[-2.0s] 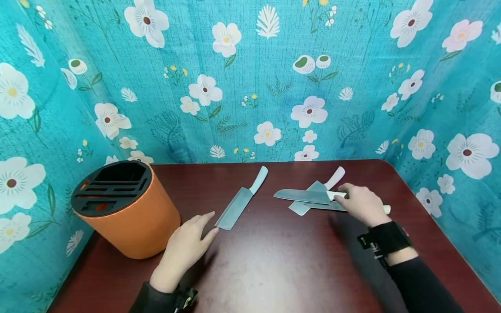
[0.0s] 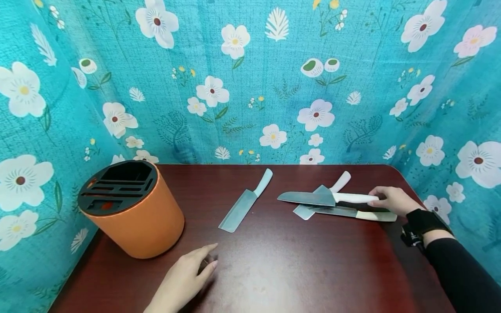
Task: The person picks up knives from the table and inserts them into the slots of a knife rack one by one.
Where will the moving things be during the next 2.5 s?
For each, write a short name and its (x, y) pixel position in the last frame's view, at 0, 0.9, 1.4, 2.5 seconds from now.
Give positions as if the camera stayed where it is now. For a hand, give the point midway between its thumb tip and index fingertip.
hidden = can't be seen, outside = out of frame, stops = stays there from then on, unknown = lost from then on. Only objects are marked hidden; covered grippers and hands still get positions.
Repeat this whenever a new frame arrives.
white-handled santoku knife: (330, 198) (319, 173) (315, 167) (275, 215)
left hand: (213, 254) (209, 247) (204, 212) (280, 193)
right hand: (361, 201) (347, 155) (326, 136) (276, 180)

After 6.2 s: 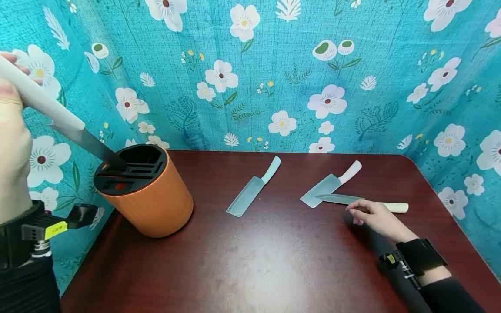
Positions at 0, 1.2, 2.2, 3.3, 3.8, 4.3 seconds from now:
white-handled santoku knife: (70, 127) (116, 145) (109, 153) stops
left hand: (4, 64) (97, 107) (66, 121) (223, 222) (231, 240) (231, 241)
right hand: (342, 209) (339, 213) (340, 213) (399, 204) (397, 208) unknown

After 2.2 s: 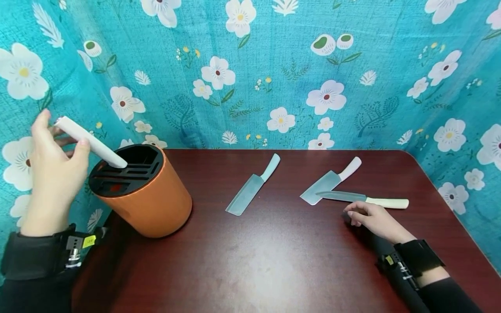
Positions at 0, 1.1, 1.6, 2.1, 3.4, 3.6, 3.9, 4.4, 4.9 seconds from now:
cream-handled narrow knife: (365, 199) (365, 199) (365, 200) hidden (315, 186) (302, 193) (284, 209) (277, 211) (273, 209)
left hand: (57, 123) (222, 223) (230, 240) (230, 241) (249, 201) (264, 192) (279, 187) stops
right hand: (340, 211) (400, 201) (397, 205) unknown

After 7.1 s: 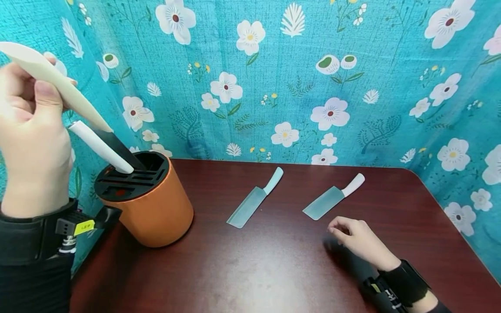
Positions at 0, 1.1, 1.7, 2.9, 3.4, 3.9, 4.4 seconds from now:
cream-handled narrow knife: (100, 125) (142, 156) (137, 161) stops
left hand: (46, 66) (120, 122) (112, 124) (234, 227) (231, 237) (227, 244) (226, 246)
right hand: (323, 230) (325, 231) (325, 231) (340, 200) (350, 181) (355, 179) (350, 181)

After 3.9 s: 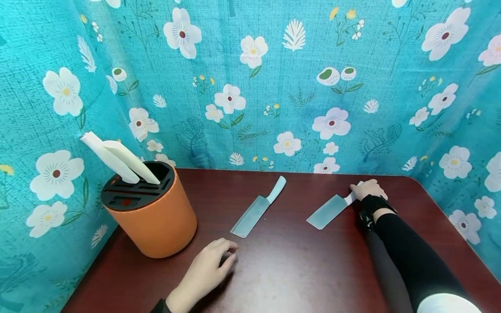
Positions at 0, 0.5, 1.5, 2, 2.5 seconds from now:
pale pink-handled cleaver: (338, 203) (338, 204) (335, 190) (316, 191) (290, 207)
left hand: (231, 252) (231, 255) (230, 240) (241, 213) (269, 191)
right hand: (357, 187) (353, 189) (343, 163) (320, 159) (290, 181)

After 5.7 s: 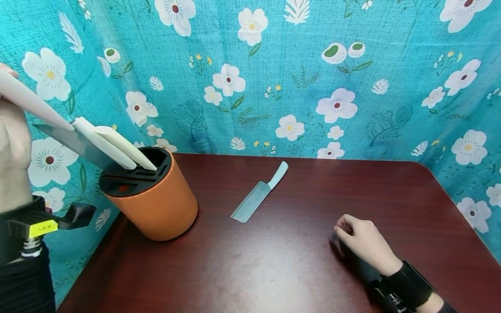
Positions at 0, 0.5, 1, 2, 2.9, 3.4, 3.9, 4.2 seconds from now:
pale pink-handled cleaver: hidden hidden (100, 158) (115, 169) stops
blue-handled cleaver: (262, 190) (262, 190) (262, 190) (262, 190) (262, 190) (280, 176) (276, 173) (261, 173)
right hand: (328, 228) (327, 228) (328, 230) (326, 229) (297, 234) (295, 235) (292, 226) (294, 211)

